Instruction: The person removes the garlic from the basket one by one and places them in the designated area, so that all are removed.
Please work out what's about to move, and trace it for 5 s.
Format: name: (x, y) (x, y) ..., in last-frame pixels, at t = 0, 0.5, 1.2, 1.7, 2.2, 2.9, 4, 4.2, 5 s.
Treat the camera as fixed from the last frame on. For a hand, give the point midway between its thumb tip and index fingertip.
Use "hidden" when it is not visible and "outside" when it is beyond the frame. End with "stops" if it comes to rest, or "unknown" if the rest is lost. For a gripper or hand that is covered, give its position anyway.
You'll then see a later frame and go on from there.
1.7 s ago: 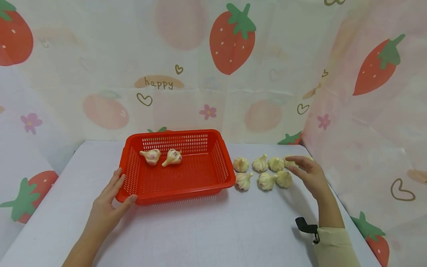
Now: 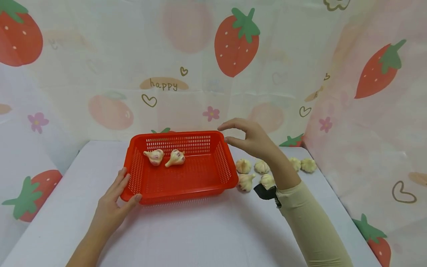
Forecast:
garlic bulb: (176, 158) (176, 158) (176, 158) (176, 158) (176, 158) (176, 158) (179, 159) (178, 158) (181, 148)
right hand: (219, 135) (192, 126) (177, 134) (172, 142) (171, 149) (174, 154) (176, 161) (176, 160) (178, 142)

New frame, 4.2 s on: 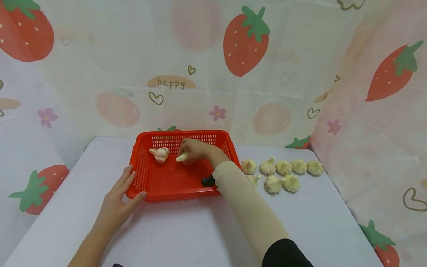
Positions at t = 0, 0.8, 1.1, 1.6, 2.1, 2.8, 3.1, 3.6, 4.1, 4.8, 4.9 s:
garlic bulb: (183, 156) (186, 147) (191, 144) (201, 145) (218, 154) (234, 167) (242, 169) (253, 166) (271, 160) (295, 156) (297, 156)
right hand: (181, 159) (184, 141) (189, 137) (201, 139) (219, 149) (236, 162) (244, 165) (256, 161) (272, 157) (295, 153) (296, 153)

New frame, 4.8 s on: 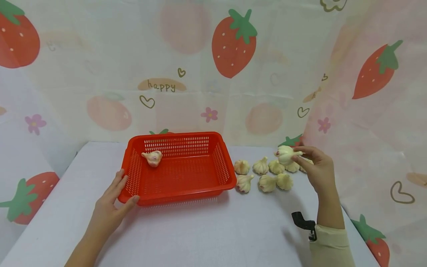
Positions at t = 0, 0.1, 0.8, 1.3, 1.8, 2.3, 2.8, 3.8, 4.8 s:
garlic bulb: (286, 155) (288, 155) (297, 161) (300, 168) (301, 174) (301, 177) stops
right hand: (286, 151) (287, 152) (295, 156) (297, 161) (297, 166) (296, 170) (296, 171) (298, 169) (306, 160)

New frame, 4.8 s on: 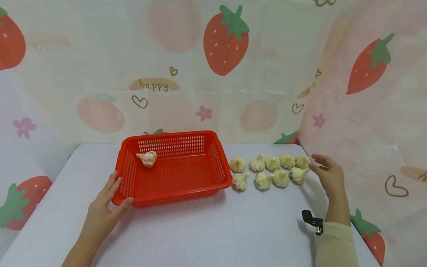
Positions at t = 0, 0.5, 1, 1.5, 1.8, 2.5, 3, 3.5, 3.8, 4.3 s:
right hand: (301, 157) (295, 146) (266, 149) (237, 149) (220, 142) (185, 125) (170, 125) (156, 133) (149, 141) (147, 149)

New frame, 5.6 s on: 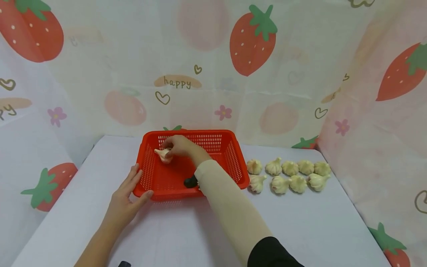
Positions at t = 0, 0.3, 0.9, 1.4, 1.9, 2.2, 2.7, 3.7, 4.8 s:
garlic bulb: (165, 155) (166, 155) (166, 158) (164, 163) (168, 164) (171, 163) (171, 155) (178, 151) (207, 159)
right hand: (165, 150) (166, 152) (167, 157) (165, 161) (165, 160) (167, 155) (167, 149) (176, 141) (207, 148)

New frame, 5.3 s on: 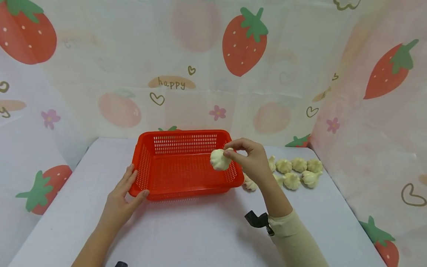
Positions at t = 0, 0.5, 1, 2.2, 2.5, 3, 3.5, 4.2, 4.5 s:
garlic bulb: (220, 159) (237, 163) (253, 167) (287, 160) (303, 156) (324, 158) (333, 164) (331, 175) (327, 179)
right hand: (221, 150) (239, 154) (254, 158) (288, 151) (304, 148) (323, 150) (331, 156) (328, 166) (325, 169)

